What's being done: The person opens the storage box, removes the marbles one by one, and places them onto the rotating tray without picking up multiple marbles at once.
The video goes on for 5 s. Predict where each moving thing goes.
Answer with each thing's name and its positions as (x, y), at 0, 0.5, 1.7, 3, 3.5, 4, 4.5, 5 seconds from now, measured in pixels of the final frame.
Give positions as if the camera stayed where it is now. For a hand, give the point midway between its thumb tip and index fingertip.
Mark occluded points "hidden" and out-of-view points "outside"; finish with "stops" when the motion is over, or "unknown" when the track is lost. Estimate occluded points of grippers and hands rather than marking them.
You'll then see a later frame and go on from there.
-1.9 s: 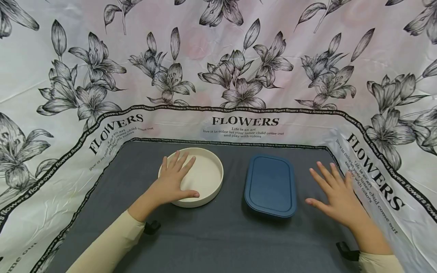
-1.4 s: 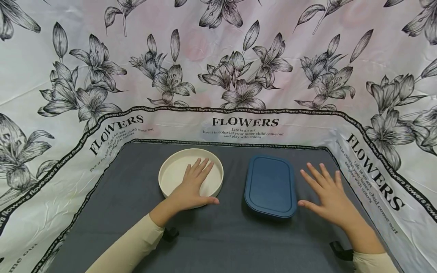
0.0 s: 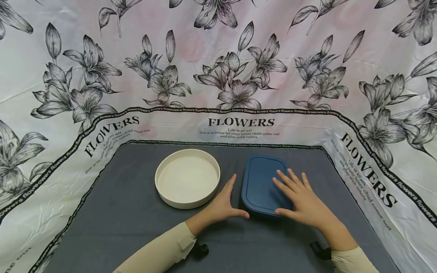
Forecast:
blue storage box lid: (266, 185) (266, 185) (266, 185) (268, 180) (270, 176) (274, 167) (283, 156) (306, 160)
right hand: (277, 194) (269, 201) (264, 204) (267, 198) (274, 189) (283, 178) (300, 169) (325, 167)

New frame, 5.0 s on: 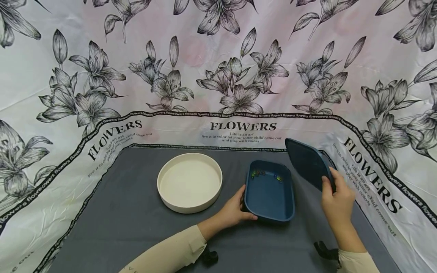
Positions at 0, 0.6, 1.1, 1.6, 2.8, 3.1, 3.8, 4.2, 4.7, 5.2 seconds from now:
blue storage box lid: (309, 165) (326, 174) (330, 184) (329, 190) (323, 195) stops
left hand: (254, 198) (254, 198) (254, 198) (254, 198) (254, 198) (253, 198) (253, 195) (251, 189) (246, 183) (226, 177)
right hand: (328, 171) (351, 179) (355, 191) (352, 198) (343, 216) (348, 217) (339, 193) (330, 185) (320, 176) (312, 170)

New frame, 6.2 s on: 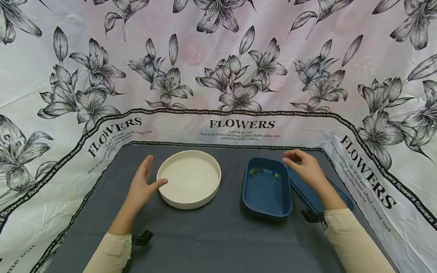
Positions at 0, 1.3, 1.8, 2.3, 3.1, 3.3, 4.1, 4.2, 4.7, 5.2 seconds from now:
dark green glass marble: hidden hidden hidden hidden hidden (248, 171) (233, 155) (227, 154) (204, 154) (191, 162)
left hand: (164, 167) (165, 183) stops
right hand: (286, 156) (258, 163) (254, 168) (254, 174) (253, 173) (254, 169) (239, 154) (234, 153) (210, 154) (197, 161)

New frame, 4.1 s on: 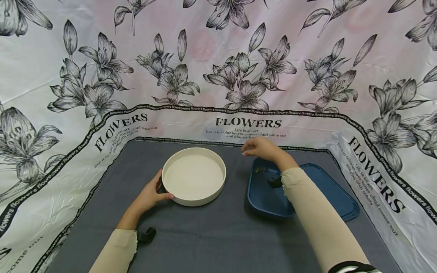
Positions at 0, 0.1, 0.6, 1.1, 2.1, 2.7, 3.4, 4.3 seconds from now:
dark green glass marble: (244, 154) (238, 153) (215, 152) (201, 159) (191, 194) stops
right hand: (245, 153) (240, 152) (216, 152) (202, 159) (214, 156) (237, 150) (258, 155) (260, 167)

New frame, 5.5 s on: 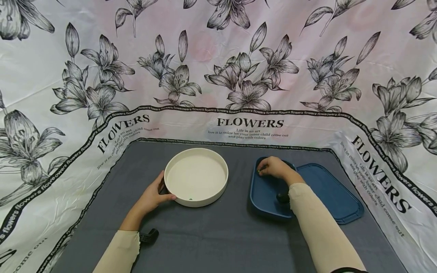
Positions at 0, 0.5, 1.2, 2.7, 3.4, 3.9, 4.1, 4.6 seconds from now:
yellow-green glass marble: (260, 174) (261, 168) (257, 160) (211, 153) (196, 166) (188, 194) stops
right hand: (261, 172) (262, 166) (258, 158) (214, 153) (202, 163) (208, 161) (216, 157) (238, 154)

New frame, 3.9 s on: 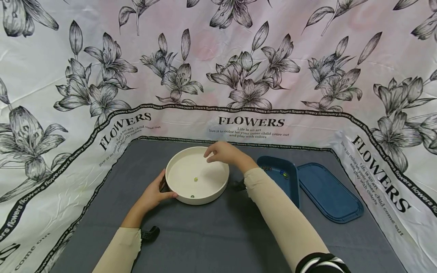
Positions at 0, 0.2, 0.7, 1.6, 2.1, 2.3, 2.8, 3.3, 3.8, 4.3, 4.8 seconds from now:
dark glass marble: hidden hidden hidden hidden hidden hidden hidden (265, 173) (266, 171) (265, 165) (258, 158)
right hand: (209, 159) (217, 155) (239, 152) (261, 160) (267, 167) (267, 168) (266, 170) (266, 171) (267, 169) (266, 162) (259, 156)

